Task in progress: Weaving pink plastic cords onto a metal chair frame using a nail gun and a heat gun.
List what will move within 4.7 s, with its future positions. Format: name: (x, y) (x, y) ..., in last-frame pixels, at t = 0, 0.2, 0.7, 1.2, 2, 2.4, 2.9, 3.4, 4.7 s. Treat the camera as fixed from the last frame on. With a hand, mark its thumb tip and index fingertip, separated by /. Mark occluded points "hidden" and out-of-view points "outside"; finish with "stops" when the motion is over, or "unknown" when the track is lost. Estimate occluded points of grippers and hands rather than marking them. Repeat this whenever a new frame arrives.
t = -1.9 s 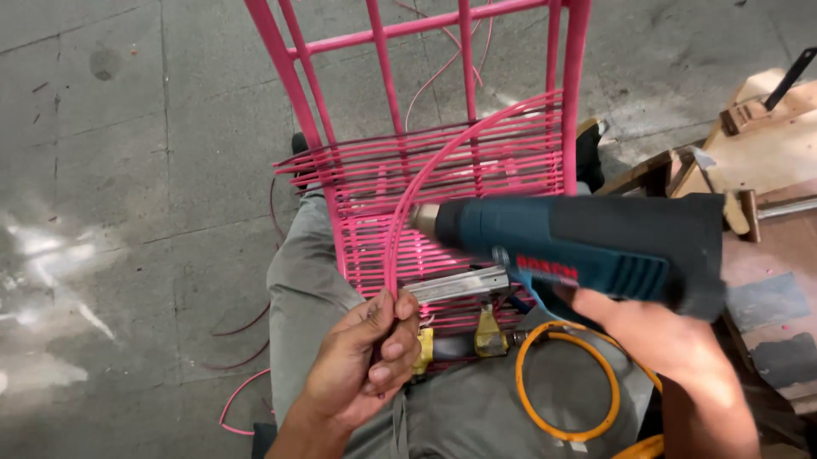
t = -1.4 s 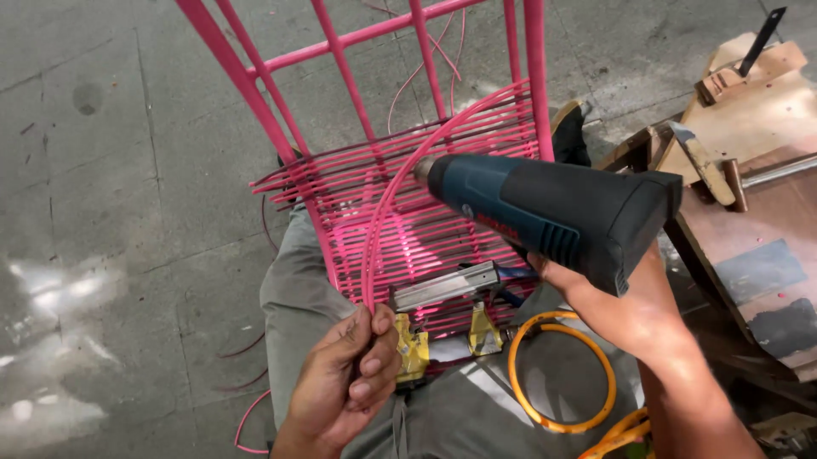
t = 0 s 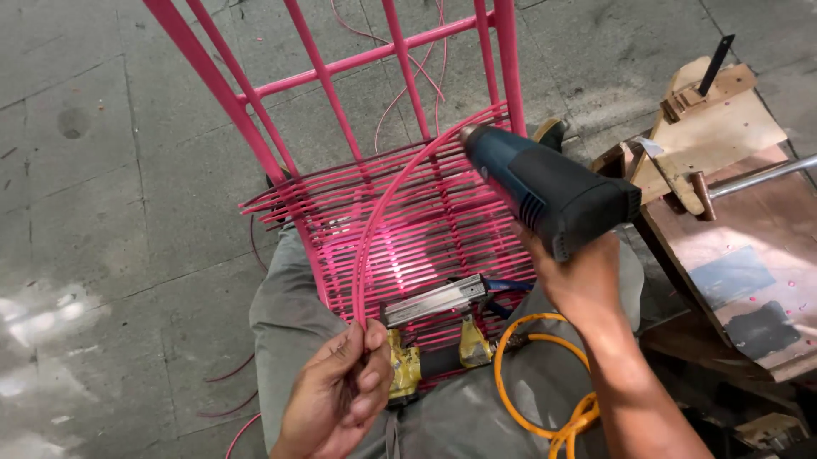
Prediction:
blue and black Bosch heat gun: (543, 185) (550, 182) (537, 206) (543, 192) (534, 200) (529, 210) (520, 212) (548, 190) (608, 186)
pair of pink plastic cords: (396, 184) (389, 188) (389, 195) (384, 198) (383, 202) (385, 200) (388, 197) (380, 196) (391, 197)
left hand: (350, 324)/(372, 343) (357, 317)/(377, 334) (373, 206)/(389, 225) (368, 206)/(381, 226) (376, 211)/(386, 228) (382, 215)/(379, 223) (378, 211)/(378, 227) (375, 208)/(381, 222) (286, 178)/(331, 188)
right hand: (518, 232)/(538, 198) (526, 228)/(543, 199) (518, 249)/(537, 204) (522, 235)/(539, 205) (518, 241)/(542, 202) (512, 251)/(534, 210) (513, 253)/(530, 226) (551, 270)/(550, 225) (664, 265)/(606, 251)

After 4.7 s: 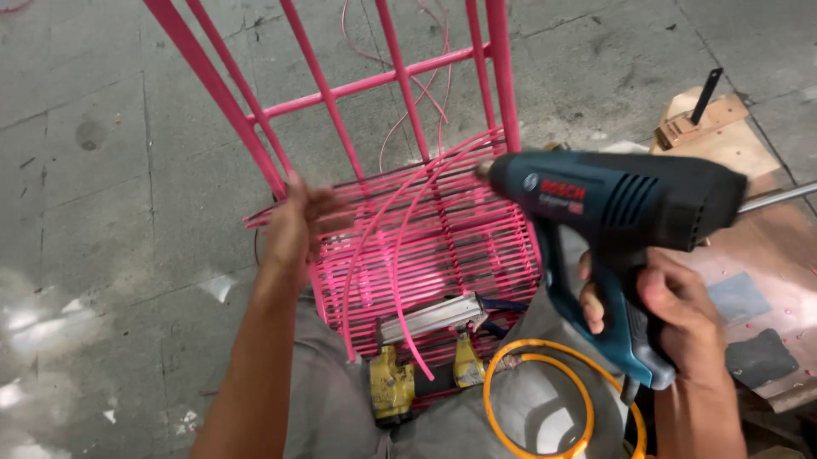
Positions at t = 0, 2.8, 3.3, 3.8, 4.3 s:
blue and black Bosch heat gun: (606, 201) hidden hidden (577, 304) (573, 250)
left hand: (293, 181)/(336, 194) (223, 213)/(270, 214) (212, 226)/(257, 224) (230, 226)/(268, 226) (257, 246)/(285, 244)

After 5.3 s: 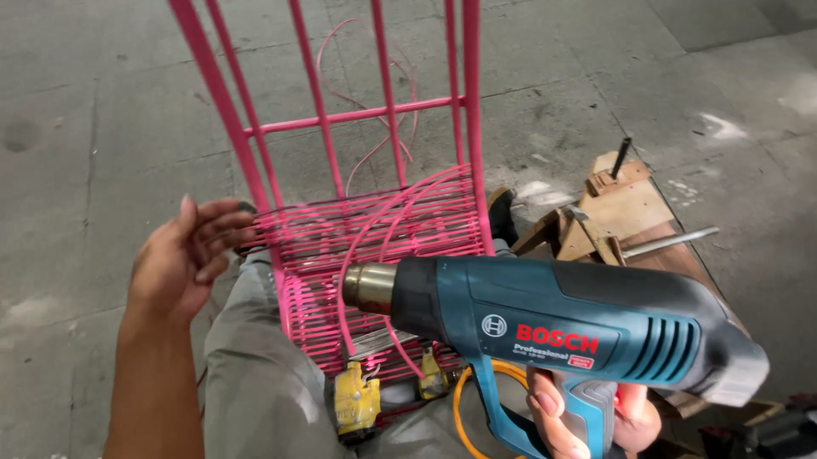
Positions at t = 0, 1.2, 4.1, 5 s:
blue and black Bosch heat gun: (555, 321) (712, 266) (592, 381) (549, 216)
left hand: (185, 202)/(232, 209) (261, 279)/(274, 279) (96, 256)/(126, 263) (371, 296)/(393, 295)
right hand: (637, 396)/(550, 409) (687, 380)/(644, 339) (748, 328)/(721, 307) (529, 249)/(549, 223)

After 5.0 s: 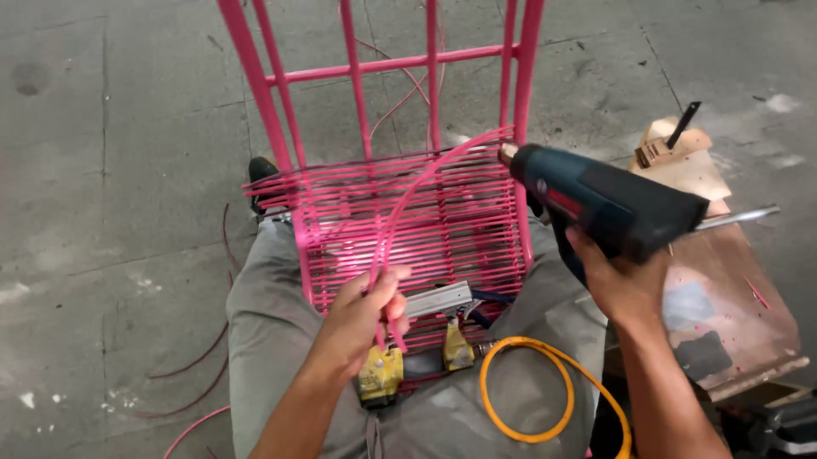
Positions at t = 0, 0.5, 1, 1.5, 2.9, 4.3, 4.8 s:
blue and black Bosch heat gun: (597, 199) (580, 204) (575, 212) (564, 213) (603, 225) (594, 207) (581, 189)
left hand: (397, 276)/(418, 276) (366, 288)/(384, 285) (360, 295)/(381, 296) (360, 295)/(381, 294) (358, 297)/(376, 295) (351, 281)/(385, 292) (366, 298)/(389, 297)
right hand: (571, 235)/(596, 207) (561, 232)/(588, 211) (555, 243)/(579, 222) (542, 244)/(564, 216) (601, 267)/(587, 245) (579, 236)/(606, 205) (556, 218)/(581, 194)

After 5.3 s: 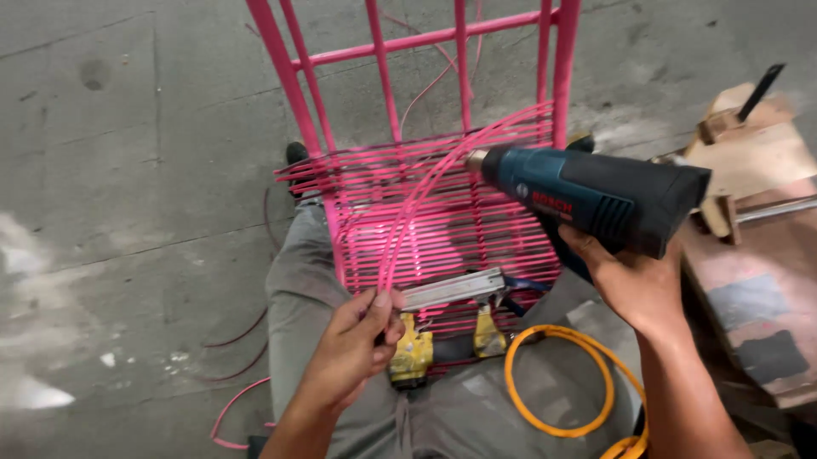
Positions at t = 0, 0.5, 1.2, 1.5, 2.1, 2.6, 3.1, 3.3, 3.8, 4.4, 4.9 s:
blue and black Bosch heat gun: (587, 195) (552, 255) (546, 294) (549, 251) (553, 255) (558, 281) (553, 239) (551, 237) (552, 226) (532, 230) (530, 241)
pair of pink plastic cords: (425, 185) (433, 172) (428, 175) (433, 175) (428, 176) (431, 170) stops
left hand: (382, 297)/(401, 305) (374, 295)/(395, 298) (375, 290)/(388, 312) (375, 295)/(389, 313) (374, 297)/(387, 321) (377, 293)/(397, 313) (392, 289)/(405, 295) (404, 262)/(407, 261) (383, 227)/(389, 243) (394, 220)/(388, 223) (373, 293)/(373, 311)
right hand: (565, 229)/(587, 192) (544, 297)/(549, 277) (549, 350)/(560, 298) (539, 293)/(553, 255) (549, 291)/(564, 258) (577, 313)/(570, 300) (545, 281)/(559, 247) (546, 275)/(562, 238) (545, 271)/(561, 233) (528, 264)/(547, 233) (527, 282)/(541, 256)

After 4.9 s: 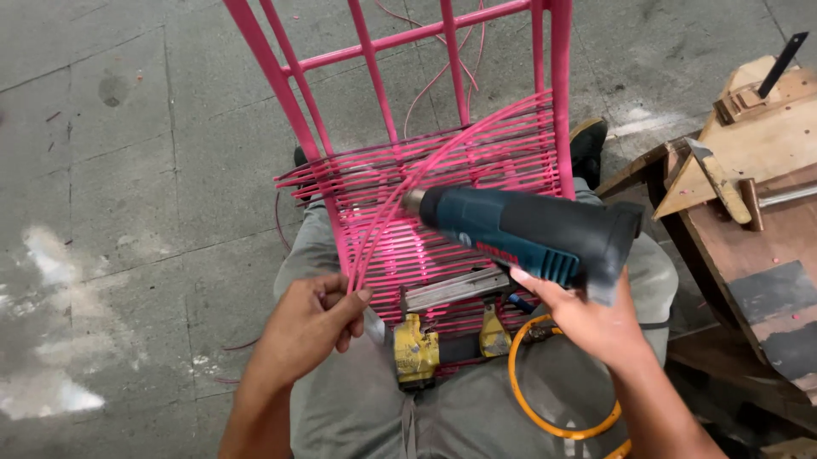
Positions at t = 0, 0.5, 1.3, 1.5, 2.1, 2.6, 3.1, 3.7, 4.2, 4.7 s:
blue and black Bosch heat gun: (523, 233) (510, 246) (510, 278) (508, 281) (514, 239) (530, 228) (544, 207) (573, 187) (605, 184) (592, 186)
pair of pink plastic cords: (424, 168) (418, 167) (411, 173) (409, 173) (408, 177) (410, 169) (410, 169) (405, 169) (397, 172) (398, 170)
left hand: (366, 292)/(368, 309) (354, 274)/(350, 312) (351, 287)/(342, 310) (349, 286)/(342, 311) (345, 286)/(338, 311) (337, 283)/(337, 300) (330, 280)/(328, 306) (323, 282)/(324, 306) (315, 286)/(315, 308) (316, 283)/(319, 306)
right hand: (521, 276)/(536, 249) (515, 296)/(526, 269) (517, 328)/(528, 291) (525, 333)/(523, 301) (513, 281)/(521, 251) (521, 266)/(541, 236) (523, 248)/(543, 218) (544, 226)/(574, 206) (571, 217)/(611, 201) (562, 221)/(599, 196)

